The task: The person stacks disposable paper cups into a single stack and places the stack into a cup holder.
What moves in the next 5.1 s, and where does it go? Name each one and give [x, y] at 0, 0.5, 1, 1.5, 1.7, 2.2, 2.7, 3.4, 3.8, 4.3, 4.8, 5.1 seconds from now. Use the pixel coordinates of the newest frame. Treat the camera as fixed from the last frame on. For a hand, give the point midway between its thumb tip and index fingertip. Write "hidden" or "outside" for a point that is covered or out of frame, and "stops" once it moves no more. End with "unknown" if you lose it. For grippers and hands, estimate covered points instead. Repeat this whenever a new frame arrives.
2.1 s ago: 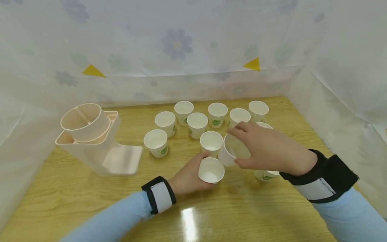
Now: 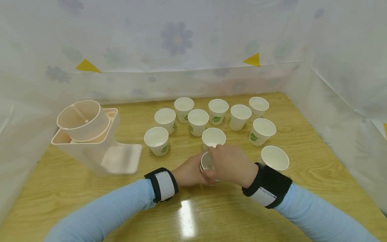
white paper cup with green logo: [273, 160] [273, 160] [273, 160] [273, 160] [273, 160] [266, 164] [266, 163] [257, 161] [243, 157] [233, 148] [216, 155] [211, 157]
right hand: [212, 166] [212, 167] [213, 166] [229, 156] [253, 152] [264, 158] [267, 159] [259, 156] [246, 153] [240, 143] [223, 151] [219, 153]

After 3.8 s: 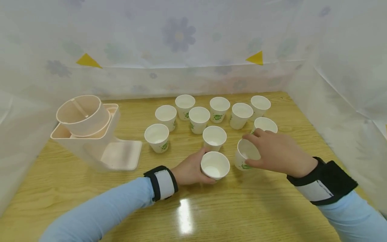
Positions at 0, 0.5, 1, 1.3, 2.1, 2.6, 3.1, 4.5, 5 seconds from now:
white paper cup with green logo: [246, 155] [240, 146] [223, 153] [218, 156] [216, 160] [214, 161] [213, 162] stops
right hand: [247, 152] [241, 142] [224, 149] [220, 151] [218, 156] [215, 159] [213, 161] [211, 165] [210, 166]

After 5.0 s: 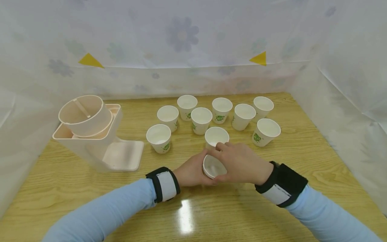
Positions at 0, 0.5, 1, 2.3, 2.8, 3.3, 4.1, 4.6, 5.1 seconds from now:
white paper cup with green logo: [216, 137] [215, 139] [214, 139] [216, 139] [220, 138] [226, 136] [225, 147] [220, 157] [219, 159]
right hand: [212, 167] [216, 132] [216, 138] [216, 137] [220, 134] [227, 130] [223, 139] [218, 150] [217, 151]

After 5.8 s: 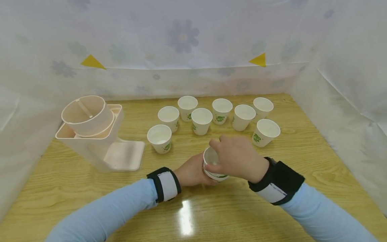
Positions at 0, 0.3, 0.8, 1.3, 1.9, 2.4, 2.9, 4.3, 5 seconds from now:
white paper cup with green logo: [213, 161] [212, 162] [211, 163] [218, 164] [218, 164] [218, 164] [221, 163] hidden hidden
white paper cup with green logo: [265, 132] [265, 132] [265, 132] [265, 132] [262, 134] [263, 134] [257, 133] [226, 165] [221, 166]
right hand: [213, 158] [212, 160] [212, 163] [237, 133] [263, 123] [264, 125] [257, 125] [224, 154] [222, 158]

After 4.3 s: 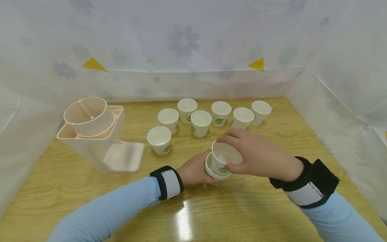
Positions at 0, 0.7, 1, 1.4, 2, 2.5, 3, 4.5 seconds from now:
white paper cup with green logo: [216, 178] [216, 179] [216, 179] [216, 179] [216, 179] [215, 179] [215, 179] [219, 169]
white paper cup with green logo: [224, 158] [221, 160] [219, 161] [218, 163] [218, 164] [216, 165] [215, 165] [223, 157]
right hand: [223, 155] [221, 159] [220, 160] [219, 161] [218, 163] [216, 164] [215, 166] [241, 117]

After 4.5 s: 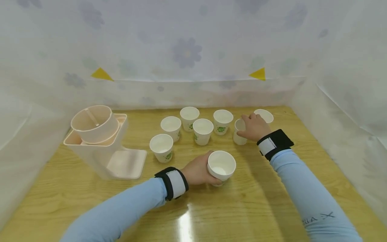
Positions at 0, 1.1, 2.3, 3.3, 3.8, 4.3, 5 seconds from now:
white paper cup with green logo: [241, 132] [242, 142] [224, 149] [220, 154] [217, 154] [215, 156] [222, 156]
right hand: [242, 124] [241, 135] [224, 140] [219, 148] [218, 152] [216, 157] [253, 113]

